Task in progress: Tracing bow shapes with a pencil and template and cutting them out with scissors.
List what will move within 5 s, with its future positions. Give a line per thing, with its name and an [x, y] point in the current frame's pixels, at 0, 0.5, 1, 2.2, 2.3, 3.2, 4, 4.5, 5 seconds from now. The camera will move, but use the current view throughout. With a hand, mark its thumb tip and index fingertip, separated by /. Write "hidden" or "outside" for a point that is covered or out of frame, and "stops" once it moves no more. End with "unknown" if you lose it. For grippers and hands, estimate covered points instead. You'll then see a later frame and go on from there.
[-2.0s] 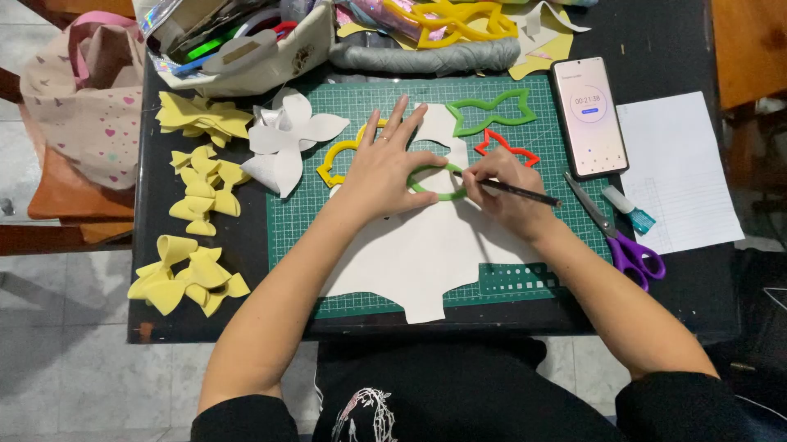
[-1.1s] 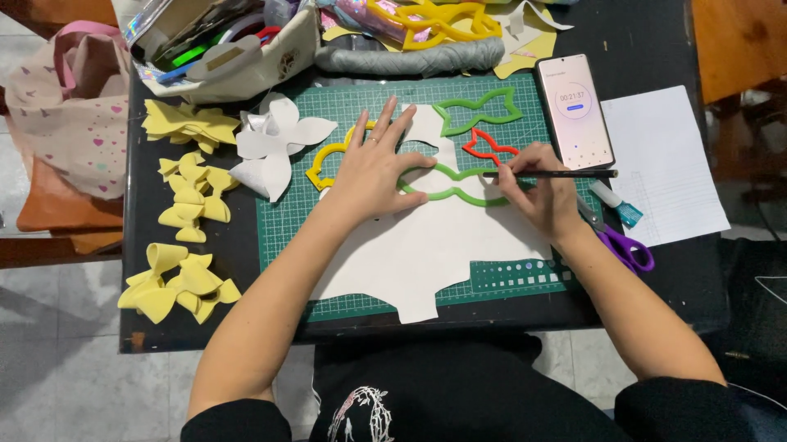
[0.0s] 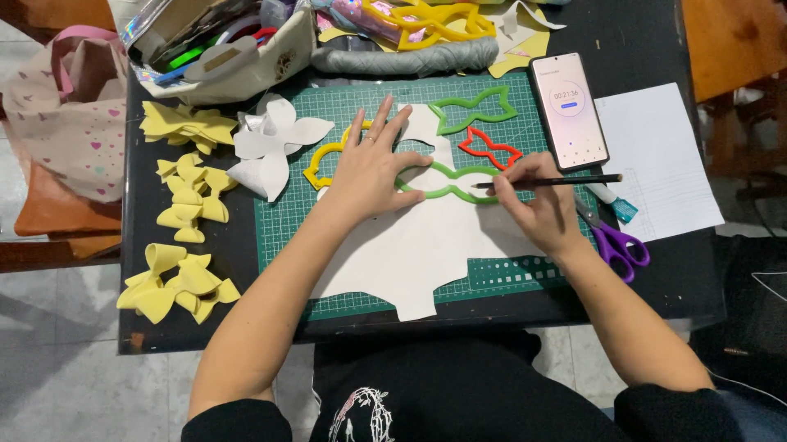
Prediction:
black pencil: [547, 182] [520, 170] [553, 163] [512, 187] [513, 181] [526, 140] [496, 130] [522, 146] [471, 169]
green rounded bow template: [451, 183] [449, 183] [451, 182] [450, 186] [452, 184] [458, 87] stops
small red bow template: [491, 147] [491, 147] [491, 147] [491, 147] [491, 147] [491, 147] [472, 128] [477, 136] [429, 156]
white sheet with cut edges: [409, 241] [409, 241] [409, 241] [409, 241] [409, 241] [414, 230] [420, 244] [423, 257] [420, 263]
left hand: [423, 197]/[428, 164] [422, 197]/[427, 164] [422, 196]/[427, 163] [415, 327]/[418, 297] [412, 324]/[416, 294] [425, 275]/[425, 235] [455, 250]/[441, 194] [449, 216]/[442, 172] [417, 173]/[419, 129]
right hand: [498, 179]/[510, 177] [473, 176]/[489, 170] [501, 179]/[520, 174] [476, 212]/[481, 164] [475, 212]/[485, 168] [493, 157]/[495, 122] [466, 137]/[467, 111] [489, 160]/[497, 122] [440, 182]/[450, 148]

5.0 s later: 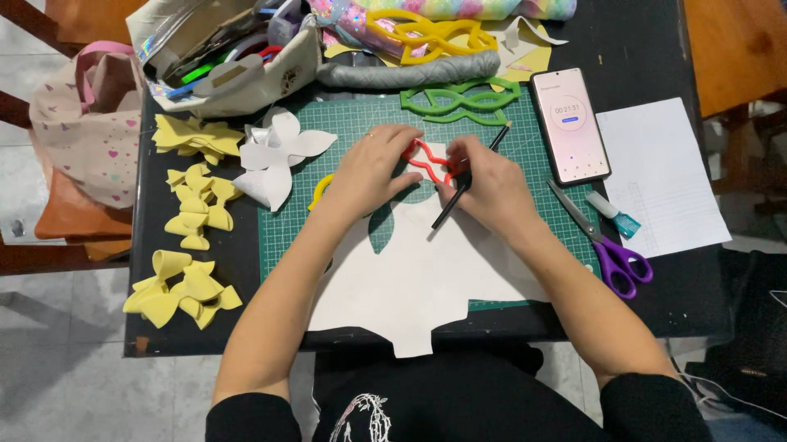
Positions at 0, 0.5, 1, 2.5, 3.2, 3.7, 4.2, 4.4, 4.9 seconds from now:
left hand: [418, 179]/[420, 137] [411, 171]/[421, 141] [414, 179]/[422, 144] [414, 163]/[423, 140] [413, 163]/[421, 140] [413, 162]/[420, 137] [411, 167]/[420, 135] [410, 167]/[419, 135] [412, 159]/[422, 137]
right hand: [440, 188]/[450, 155] [444, 187]/[455, 167] [439, 191]/[455, 168] [442, 194]/[460, 174] stops

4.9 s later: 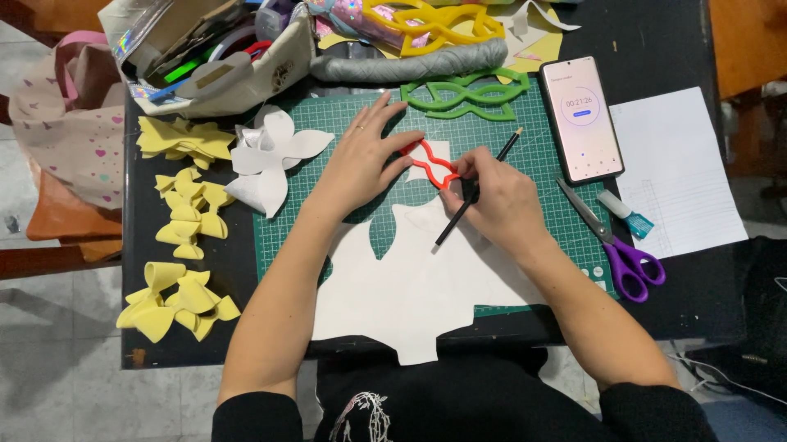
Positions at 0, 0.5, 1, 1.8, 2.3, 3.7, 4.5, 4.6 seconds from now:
black pencil: [478, 185] [479, 186] [513, 162] [635, 266] [605, 267] [583, 256] stops
small red bow template: [430, 165] [430, 165] [457, 136] [577, 221] [534, 250] [514, 249] stops
white sheet with cut edges: [421, 270] [421, 270] [421, 270] [423, 262] [423, 249] [407, 242] stops
left hand: [412, 161]/[423, 137] [412, 160]/[424, 136] [391, 155]/[394, 114] [382, 344]/[438, 307] [444, 375]/[442, 279] [484, 263]/[485, 238] stops
right hand: [449, 189]/[464, 176] [446, 194]/[465, 176] [474, 165]/[495, 140] [587, 255]/[630, 247] [560, 272]/[590, 251] [540, 259]/[558, 235] stops

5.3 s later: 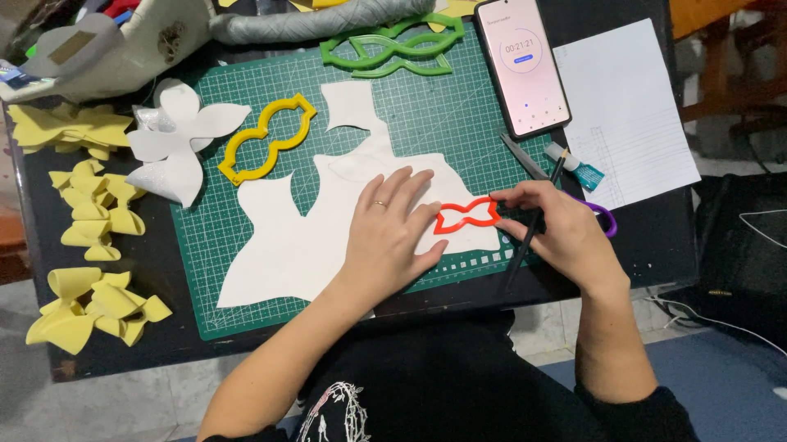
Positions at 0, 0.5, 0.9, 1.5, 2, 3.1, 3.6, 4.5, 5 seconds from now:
black pencil: [537, 216] [558, 216] [546, 207] [526, 209] [526, 212] [529, 234] [550, 229] [550, 235] [555, 234]
right hand: [496, 223]/[506, 195] [507, 220]/[515, 192] [485, 215]/[501, 209] [461, 211]/[487, 210] [464, 212]/[486, 211] [464, 214]/[486, 218] [484, 209]/[506, 215] [501, 202]/[516, 216] [509, 209]/[522, 222]

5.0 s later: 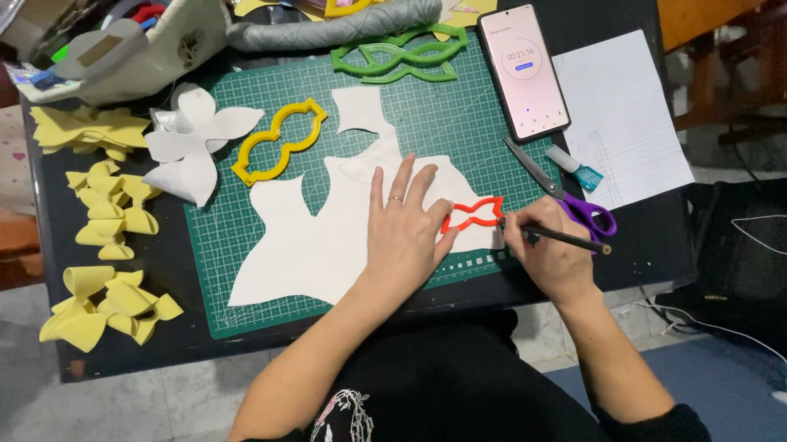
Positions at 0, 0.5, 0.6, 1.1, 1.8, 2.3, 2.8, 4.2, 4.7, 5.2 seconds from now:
black pencil: [553, 235] [539, 217] [537, 216] [526, 216] [505, 224] [495, 171] [455, 64] [519, 192] stops
small red bow template: [472, 215] [472, 215] [472, 215] [470, 215] [466, 217] [459, 150] [413, 43] stops
yellow rounded bow template: [280, 142] [280, 142] [280, 142] [280, 142] [280, 142] [280, 142] [280, 136] [431, 203] stops
left hand: [453, 230]/[446, 211] [452, 230]/[445, 213] [452, 230]/[445, 213] [453, 229]/[445, 212] [455, 230]/[446, 208] [338, 178]/[297, 141] [280, 161]/[241, 122] [407, 227]/[390, 190] stops
right hand: [509, 210]/[522, 222] [487, 209]/[502, 215] [487, 208]/[502, 213] [472, 213]/[487, 216] [477, 219]/[468, 196] [466, 167]/[461, 136] [427, 58]/[433, 35] [477, 205]/[473, 183] stops

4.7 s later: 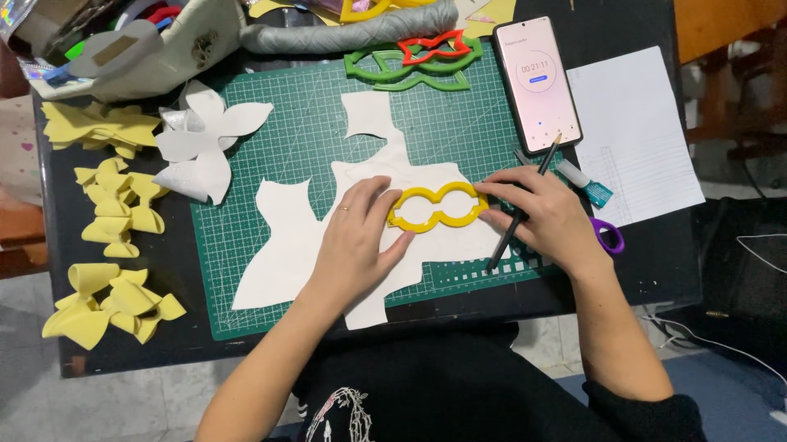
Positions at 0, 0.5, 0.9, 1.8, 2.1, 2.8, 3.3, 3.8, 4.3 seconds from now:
black pencil: [524, 203] [525, 201] [529, 203] [578, 232] [574, 234] [573, 213] [441, 178] [385, 199] [378, 197]
yellow rounded bow template: [438, 207] [438, 208] [440, 209] [494, 187] [491, 189] [472, 186] [349, 201] [305, 226] [291, 227]
white sheet with cut edges: [386, 242] [386, 242] [370, 224] [350, 232] [352, 231] [382, 265] [387, 262] [391, 268] [391, 268]
left hand: [412, 230]/[399, 193] [414, 232]/[400, 195] [383, 231]/[357, 178] [369, 313]/[357, 284] [378, 314]/[360, 282] [391, 339]/[369, 292] [385, 331]/[371, 292] [334, 296]/[319, 271] [289, 255]/[237, 217]
right hand: [483, 212]/[480, 191] [481, 211]/[479, 192] [486, 209]/[487, 187] [538, 211]/[551, 187] [536, 215]/[549, 189] [523, 202]/[532, 173] [396, 191]/[392, 162] [350, 220]/[344, 197] [342, 219]/[336, 197]

